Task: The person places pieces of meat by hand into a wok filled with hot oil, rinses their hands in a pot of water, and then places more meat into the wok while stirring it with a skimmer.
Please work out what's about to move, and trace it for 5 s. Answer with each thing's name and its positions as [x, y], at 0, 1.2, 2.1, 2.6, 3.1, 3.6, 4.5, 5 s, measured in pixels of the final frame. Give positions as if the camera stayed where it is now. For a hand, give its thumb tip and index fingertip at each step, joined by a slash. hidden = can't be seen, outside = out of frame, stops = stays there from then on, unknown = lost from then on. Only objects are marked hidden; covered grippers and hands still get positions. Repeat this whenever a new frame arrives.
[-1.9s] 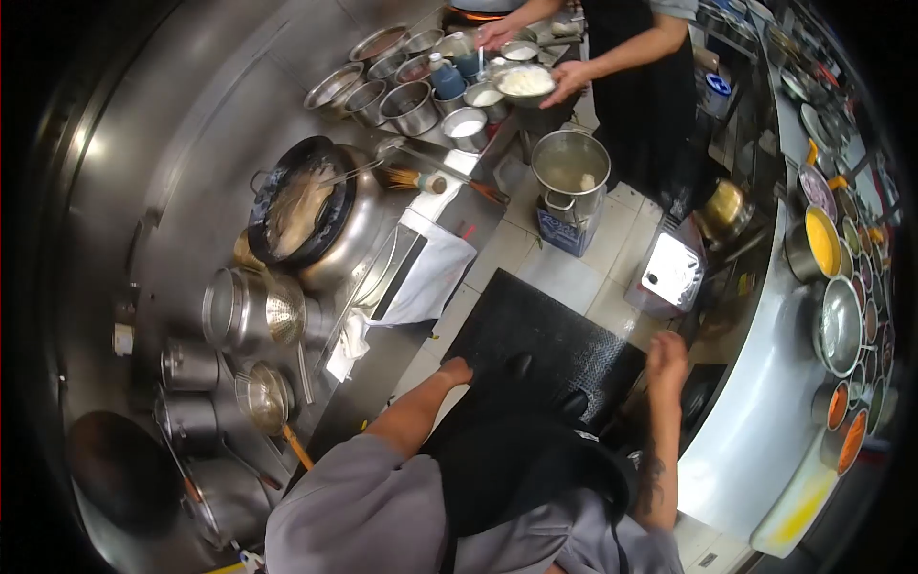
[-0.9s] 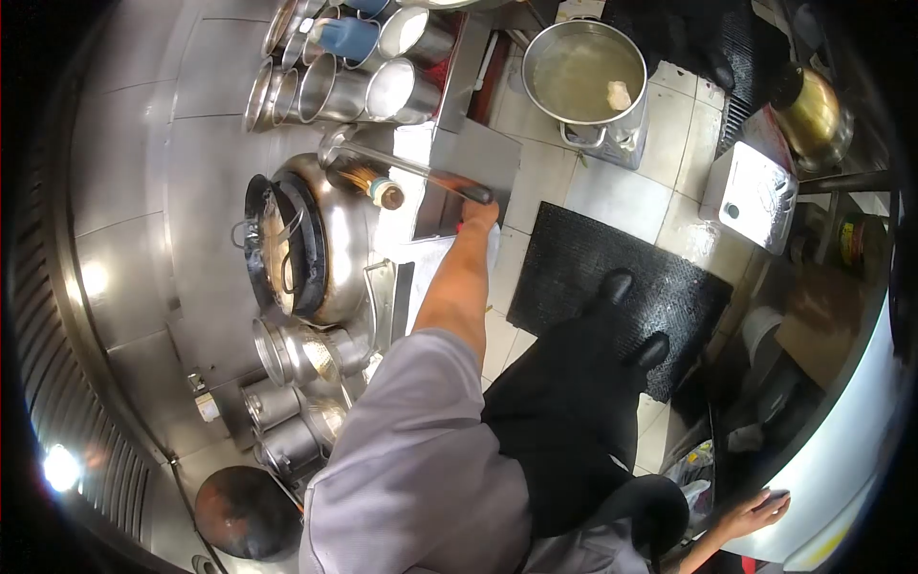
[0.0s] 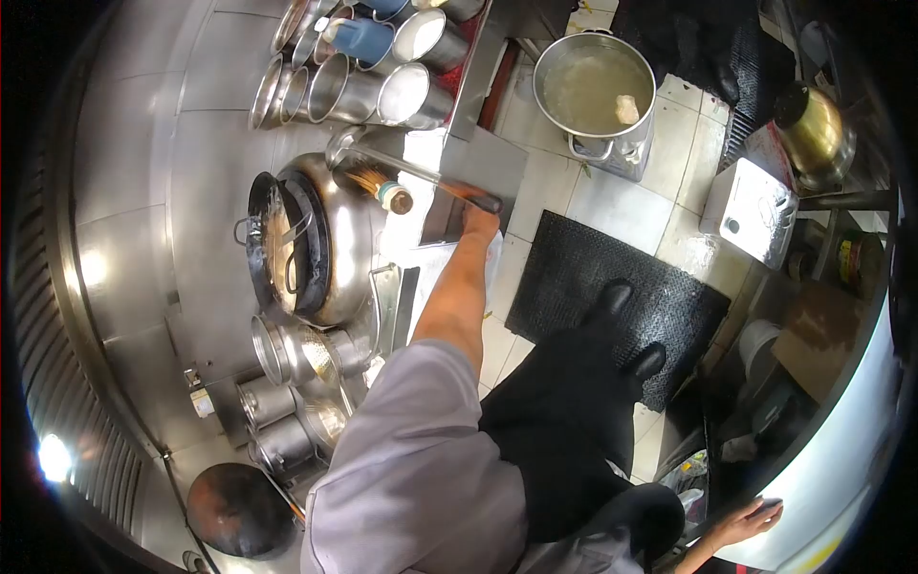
left hand: [492, 210]/[482, 201] [497, 221]/[481, 203] [491, 218]/[480, 211] [492, 218]/[479, 207] [492, 221]/[480, 207] [492, 222]/[480, 206] [607, 321]/[603, 288] [563, 328]/[554, 306]
right hand: [764, 500]/[782, 501] [764, 500]/[783, 502] [764, 501]/[783, 503] [763, 501]/[783, 502] [763, 501]/[783, 504] [764, 501]/[783, 503] [761, 518]/[779, 527] [777, 501]/[793, 494]

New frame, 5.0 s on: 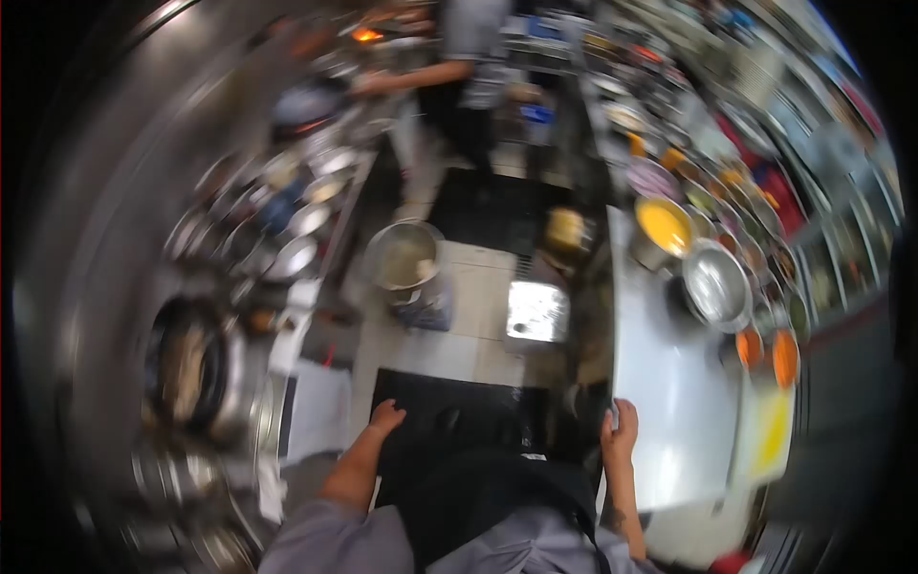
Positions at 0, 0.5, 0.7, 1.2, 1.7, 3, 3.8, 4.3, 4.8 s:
white cloth towel: [320, 408] [320, 408] [320, 408] [320, 408] [320, 419] [328, 427] [312, 413] stops
fine mesh skimmer: [186, 362] [186, 362] [186, 362] [186, 362] [186, 362] [186, 362] [163, 354] [168, 358] [174, 361]
left hand: [403, 411]/[394, 402] [367, 505]/[359, 506] [364, 537]/[361, 540] [329, 495]/[323, 497] [342, 440]/[337, 440] [369, 470]/[374, 474] [491, 537]/[490, 539] [439, 558]/[443, 559] [454, 557]/[459, 559]
right hand: [611, 414]/[620, 401] [515, 373]/[516, 372] [464, 370]/[467, 372] [443, 397]/[436, 388] [427, 376]/[416, 363] [270, 362]/[262, 355] [183, 332]/[183, 330] [171, 335]/[173, 334] [185, 341]/[186, 337]

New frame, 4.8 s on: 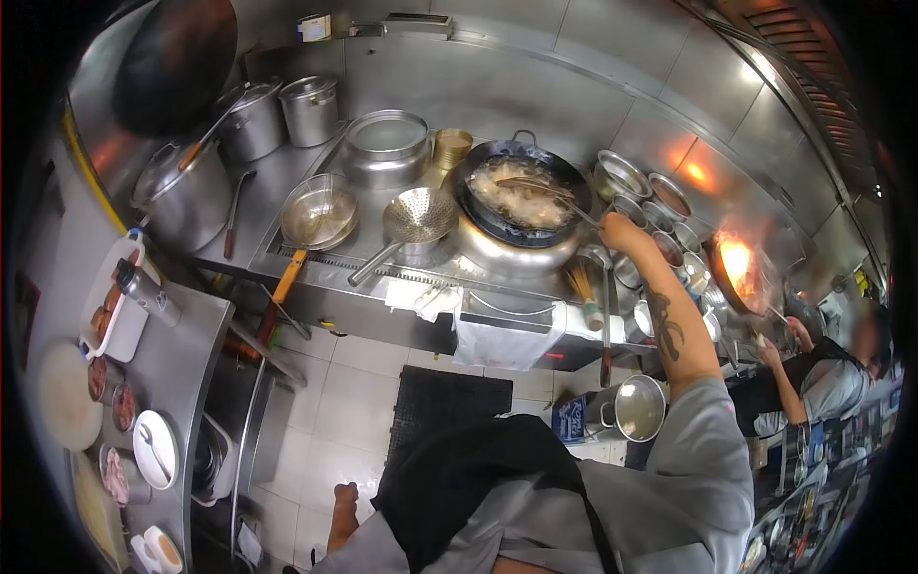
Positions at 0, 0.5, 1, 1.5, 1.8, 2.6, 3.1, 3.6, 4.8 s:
fine mesh skimmer: [534, 187] [531, 147] [507, 174] [509, 175] [523, 181] [513, 169] [509, 166] [509, 175] [502, 172]
left hand: [354, 483]/[354, 488] [360, 492]/[360, 497] [348, 491]/[347, 494] [349, 491]/[347, 495] [351, 493]/[349, 498] [353, 502]/[353, 507] [351, 503]/[352, 507] [344, 489]/[344, 494] [325, 497]/[327, 502]
right hand: [601, 233]/[601, 232] [582, 221]/[575, 217] [540, 242]/[535, 241] [574, 238]/[569, 233] [579, 240]/[572, 238] [523, 201]/[519, 204] [514, 199]/[510, 200] [524, 220]/[520, 221] [515, 212]/[512, 215]

